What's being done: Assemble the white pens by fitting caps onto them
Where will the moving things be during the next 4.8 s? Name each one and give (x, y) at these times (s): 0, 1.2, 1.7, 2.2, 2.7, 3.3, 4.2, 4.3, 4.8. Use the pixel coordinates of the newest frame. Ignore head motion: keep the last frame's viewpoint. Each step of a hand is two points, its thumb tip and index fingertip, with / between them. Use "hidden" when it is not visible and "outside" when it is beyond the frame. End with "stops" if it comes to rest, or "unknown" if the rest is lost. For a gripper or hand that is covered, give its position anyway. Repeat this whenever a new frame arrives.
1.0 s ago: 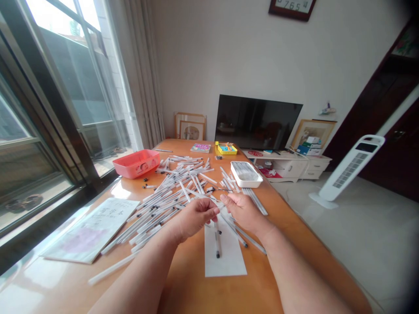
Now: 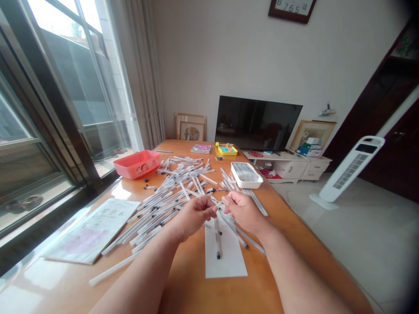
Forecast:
white pen: (213, 207) (216, 207) (197, 197) (179, 191) stops
white pen with dark tip: hidden hidden hidden hidden hidden hidden (209, 191) (206, 197) (200, 202)
left hand: (220, 209)/(216, 214) (221, 208)/(220, 217) (207, 194)/(205, 200) (187, 185)/(184, 190) (185, 187)/(182, 190) (183, 185)/(181, 191) stops
right hand: (225, 198)/(228, 210) (228, 192)/(228, 202) (232, 191)/(229, 197) (234, 197)/(232, 198) (223, 200)/(222, 204) (208, 200)/(215, 197) (215, 196)/(215, 197) (213, 199)/(212, 199) (202, 205)/(202, 210)

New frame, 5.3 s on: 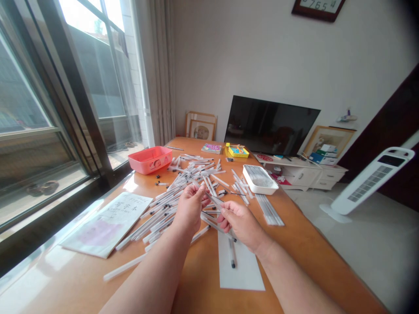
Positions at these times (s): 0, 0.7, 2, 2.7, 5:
white pen: (200, 188) (202, 190) (207, 193) (214, 194) (217, 197)
white pen with dark tip: (217, 202) (219, 201) (220, 202) (230, 203) hidden
left hand: (208, 185)/(203, 190) (213, 187)/(206, 192) (216, 188)/(209, 194) (226, 191)/(222, 195) (229, 195)/(220, 196)
right hand: (221, 208)/(218, 213) (222, 206)/(220, 208) (225, 204)/(223, 209) (235, 204)/(235, 210) (280, 214)/(276, 210)

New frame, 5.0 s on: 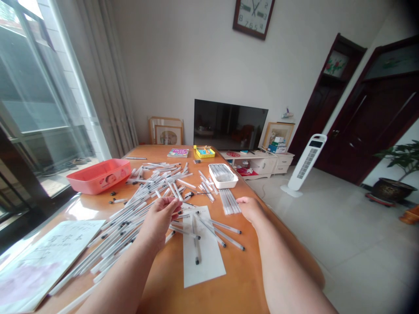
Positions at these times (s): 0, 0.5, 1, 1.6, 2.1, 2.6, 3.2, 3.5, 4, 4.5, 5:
white pen: (173, 203) (171, 203) (166, 203) (157, 202) (152, 199) (151, 200) (149, 200) stops
left hand: (183, 198)/(178, 202) (181, 198)/(176, 201) (177, 196)/(174, 200) (167, 195)/(165, 199) (160, 193)/(160, 197) (159, 193)/(158, 196) (157, 192)/(156, 196) (152, 191)/(152, 196) (151, 192)/(152, 197) (160, 193)/(159, 194) (153, 192)/(156, 192)

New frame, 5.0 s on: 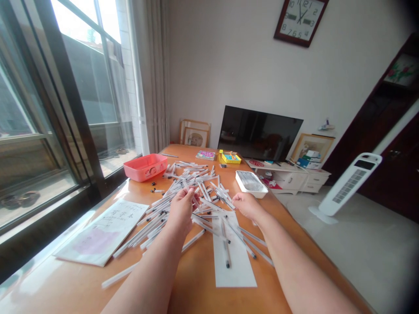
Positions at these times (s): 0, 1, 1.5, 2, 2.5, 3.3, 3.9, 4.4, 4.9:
white pen: (189, 194) (198, 198) (207, 202) (208, 203) (210, 208) (216, 205) (201, 197) (196, 195) (193, 196)
thin black pen refill: hidden (230, 184) (234, 194) (235, 197) (231, 201) hidden hidden hidden hidden
left hand: (196, 187)/(196, 188) (206, 198)/(207, 193) (213, 208)/(217, 208) (214, 208)/(215, 212) (215, 214)/(214, 217) (215, 213)/(219, 217) (209, 194)/(211, 199) (201, 190)/(204, 195) (200, 191)/(203, 195)
right hand: (232, 203)/(232, 205) (242, 189)/(242, 195) (248, 189)/(253, 196) (248, 191)/(254, 198) (245, 192)/(250, 198) (226, 202)/(220, 203) (238, 202)/(233, 200) (223, 208)/(219, 208) (212, 212)/(211, 214)

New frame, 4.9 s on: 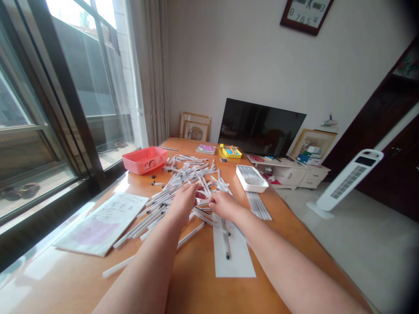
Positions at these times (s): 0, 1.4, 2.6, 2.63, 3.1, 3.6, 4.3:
white pen: (194, 189) (220, 197) (221, 201) (221, 201) (223, 202) stops
left hand: (201, 184)/(204, 188) (226, 200)/(229, 207) (227, 201)/(228, 210) (227, 201)/(228, 210) (228, 203)/(227, 213) stops
right hand: (212, 205)/(211, 207) (233, 196)/(231, 194) (231, 200)/(228, 198) (231, 200)/(228, 199) (230, 200)/(230, 205) (232, 193)/(234, 209) (233, 193)/(233, 208)

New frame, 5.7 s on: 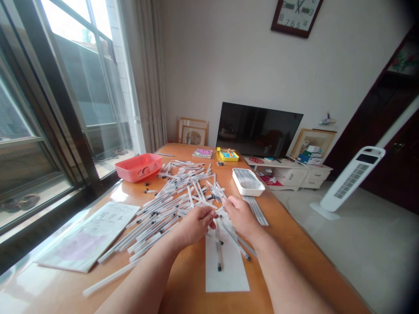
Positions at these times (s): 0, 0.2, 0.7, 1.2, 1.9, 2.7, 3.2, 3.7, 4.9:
white pen: (216, 210) (217, 211) (218, 211) (191, 200) (172, 195) (171, 194) (171, 195) (171, 195) (180, 196)
left hand: (218, 213)/(217, 223) (218, 215)/(215, 224) (216, 217)/(214, 222) (201, 196)/(199, 199) (179, 192)/(176, 195) (177, 191)/(173, 194) (176, 190)/(172, 193) (177, 190)/(174, 193) (187, 189)/(182, 195)
right hand: (224, 200)/(228, 212) (224, 200)/(228, 211) (223, 200)/(226, 211) (231, 195)/(231, 207) (226, 206)/(225, 209) (223, 195)/(223, 195) (223, 191)/(221, 189) (218, 192)/(219, 193) (202, 212)/(203, 215)

